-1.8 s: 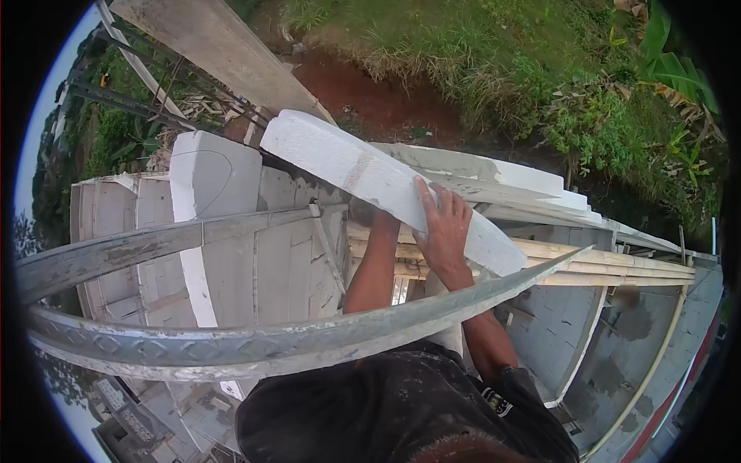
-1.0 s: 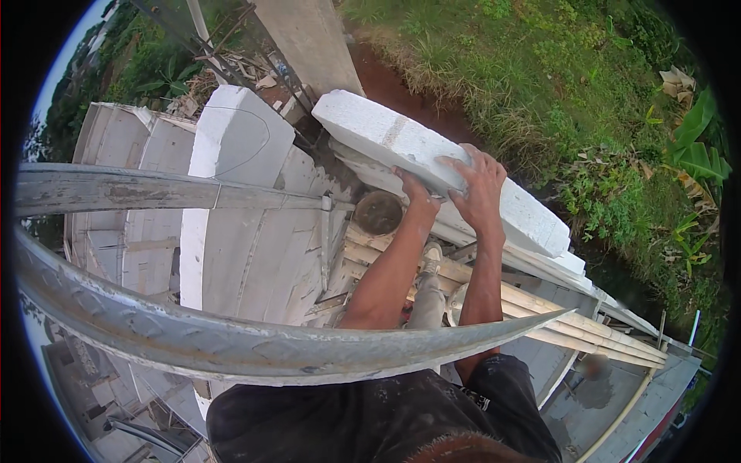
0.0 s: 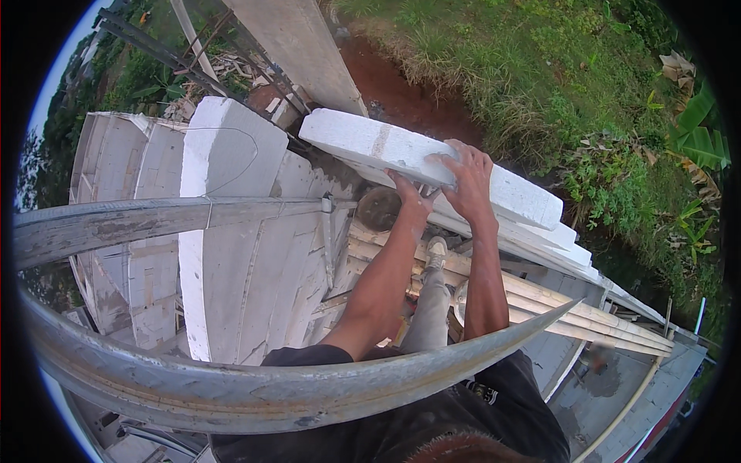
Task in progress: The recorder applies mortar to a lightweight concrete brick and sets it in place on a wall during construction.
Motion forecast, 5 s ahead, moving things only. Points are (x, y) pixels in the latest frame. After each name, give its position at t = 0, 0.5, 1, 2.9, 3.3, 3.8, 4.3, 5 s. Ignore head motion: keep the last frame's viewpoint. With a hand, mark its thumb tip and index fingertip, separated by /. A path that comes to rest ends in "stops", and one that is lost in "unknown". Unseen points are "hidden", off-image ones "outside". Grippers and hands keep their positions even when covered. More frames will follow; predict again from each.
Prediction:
long white lightweight concrete brick: (428, 164) (436, 166) (462, 175) (434, 173) (433, 167) (432, 163) (432, 166) (438, 170)
left hand: (383, 170)/(407, 165) (351, 164)/(331, 144) (329, 154)/(349, 113) (362, 153)/(358, 123) (371, 155)/(352, 127) (376, 158)/(355, 128) (375, 161)/(354, 130) (320, 146)/(344, 109)
right hand: (448, 186)/(435, 158) (446, 179)/(431, 153) (437, 311)/(440, 290) (538, 232)/(544, 189) (535, 228)/(542, 183) (614, 209)/(600, 209) (591, 191)/(576, 189) (556, 240)/(568, 191)

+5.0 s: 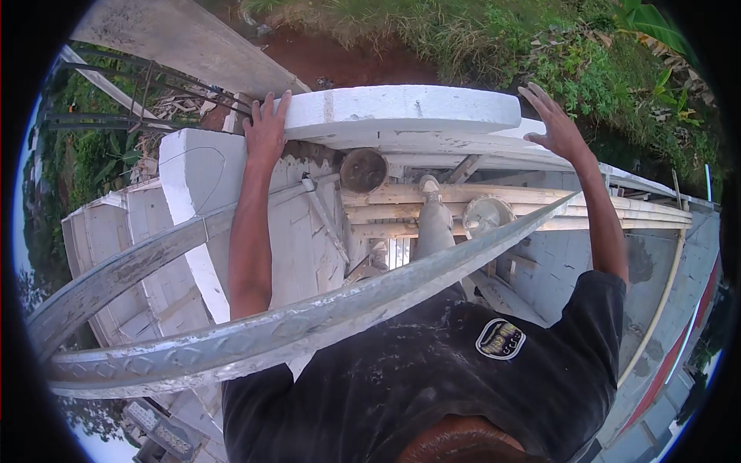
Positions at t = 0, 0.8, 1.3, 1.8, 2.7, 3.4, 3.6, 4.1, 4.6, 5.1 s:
long white lightweight concrete brick: (391, 112) (403, 110) (396, 108) (389, 111) (390, 117) (427, 123) (427, 123) (427, 123) hidden hidden
left hand: (281, 136)/(288, 95) (280, 126)/(289, 92) (283, 128)/(290, 91) (315, 144)/(318, 107) (315, 140)/(318, 104) (297, 136)/(299, 110) (292, 125)/(301, 88) (297, 88)/(307, 59) (405, 216)/(412, 199) (481, 279)/(489, 265)
right hand: (529, 137)/(522, 88) (510, 131)/(490, 87) (512, 129)/(492, 88) (515, 134)/(495, 90) (553, 132)/(576, 91) (425, 335)/(448, 324) (413, 352)/(435, 345) (368, 351)/(383, 354) (323, 357)/(332, 364) (308, 419)/(304, 426)

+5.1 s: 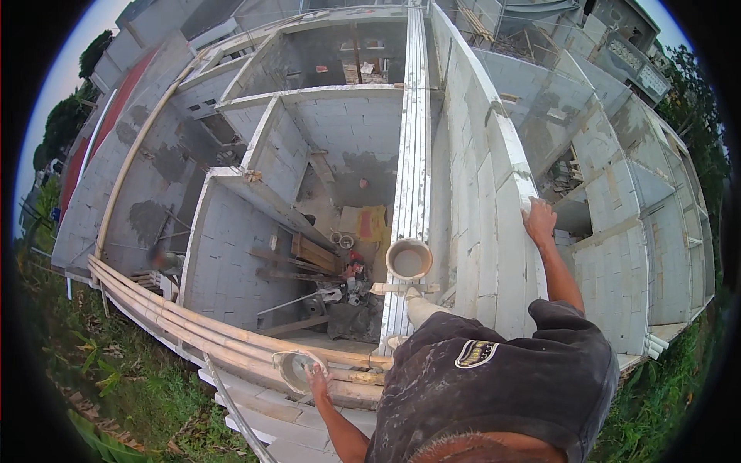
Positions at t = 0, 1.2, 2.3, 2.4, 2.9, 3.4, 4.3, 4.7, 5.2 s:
left hand: (314, 364)/(305, 365) (343, 273)/(328, 273) (371, 84)/(355, 89) (379, 72)/(363, 77) (371, 74)/(357, 85) (386, 61)/(394, 74) (393, 15)/(385, 23) (396, 24)/(393, 35) outside
right hand: (524, 212)/(531, 197) (534, 214)/(541, 210) (509, 80)/(511, 81) (485, 74)/(484, 78) (452, 103)/(458, 103) (448, 77)/(446, 82) (440, 31)/(442, 33) (433, 11)/(434, 15) (438, 9)/(439, 14)

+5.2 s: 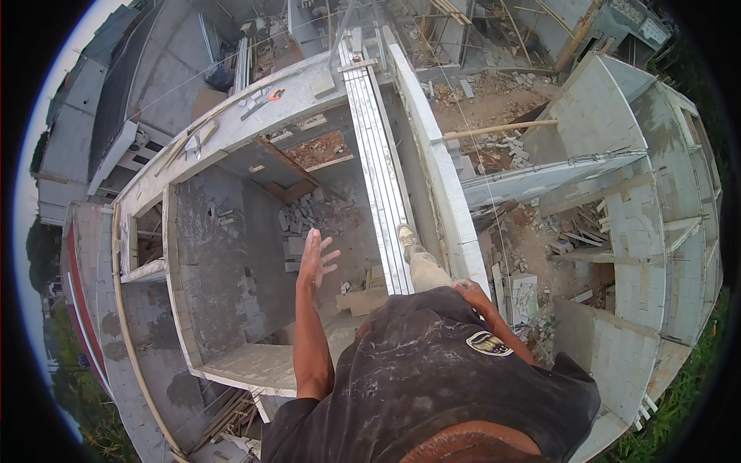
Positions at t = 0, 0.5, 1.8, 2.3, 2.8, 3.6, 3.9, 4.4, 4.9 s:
left hand: (315, 231)/(312, 233) (272, 163)/(273, 181) (224, 36)/(222, 54) (257, 44)/(256, 63) (276, 43)/(280, 63) (354, 54)/(366, 68) (343, 57)/(355, 66) (341, 41)/(350, 47) (343, 33)/(356, 36)
right hand: (451, 285)/(453, 285) (423, 190)/(425, 186) (376, 45)/(380, 45) (365, 19)/(367, 17) (362, 24)/(364, 30) (315, 28)/(308, 35) (301, 36)/(300, 44) (310, 66)/(310, 74) (334, 93)/(338, 100)

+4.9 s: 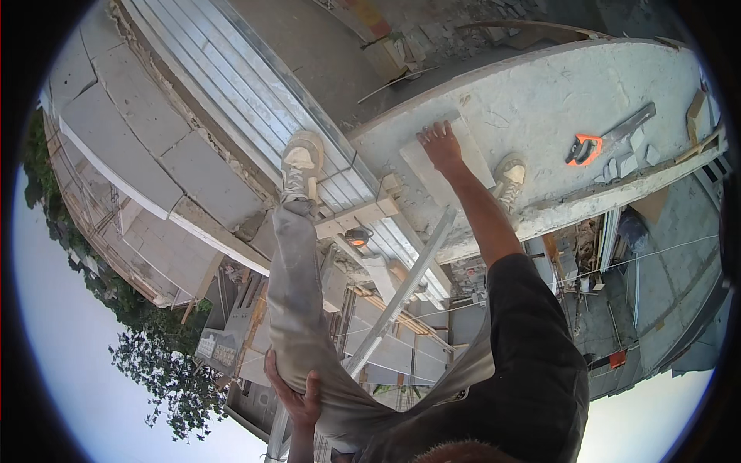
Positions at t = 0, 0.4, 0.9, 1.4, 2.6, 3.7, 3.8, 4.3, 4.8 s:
short grey concrete brick offcut: (445, 162) (458, 166) (447, 169) (440, 185) (611, 231) (503, 375) (503, 409) (265, 367) (178, 101)
left hand: (313, 372)/(270, 351) (306, 374)/(265, 351) (314, 375)/(270, 354) (321, 365)/(279, 344) (165, 428)/(147, 428) (148, 436)/(149, 427) (148, 437)/(148, 428) (103, 445)/(93, 423) unknown
right hand: (432, 152)/(418, 132) (447, 159)/(451, 119) (444, 170)/(439, 135) (445, 181)/(434, 162) (607, 268)/(654, 217) (503, 405)/(686, 349) (501, 428)/(681, 386) (337, 418)/(491, 427) (216, 228)/(384, 74)

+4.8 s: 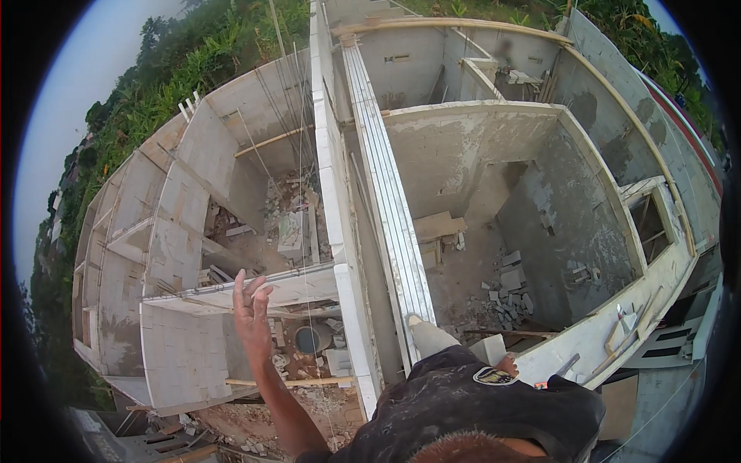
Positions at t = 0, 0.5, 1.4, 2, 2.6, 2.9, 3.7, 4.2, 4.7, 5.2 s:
short grey concrete brick offcut: (489, 351) (479, 294) (450, 202) (416, 121) (404, 97) (398, 82) (382, 49) (380, 47) (369, 30) (372, 27)
left hand: (262, 292)/(245, 272) (233, 222)/(228, 224) (253, 70)/(246, 76) (245, 59)/(239, 66) (277, 15)/(269, 20) (280, 8)/(273, 12) (293, 13)/(286, 16) outside (321, 3)/(316, 5) (321, 10)/(315, 8)
right hand: (487, 368)/(511, 356) (481, 311)/(505, 294) (459, 209)/(465, 210) (417, 125)/(434, 120) (410, 97)/(416, 97) (401, 81)/(409, 81) (380, 49)/(392, 47) (381, 46)/(386, 46) (369, 29)/(378, 27) (371, 26)/(377, 26)

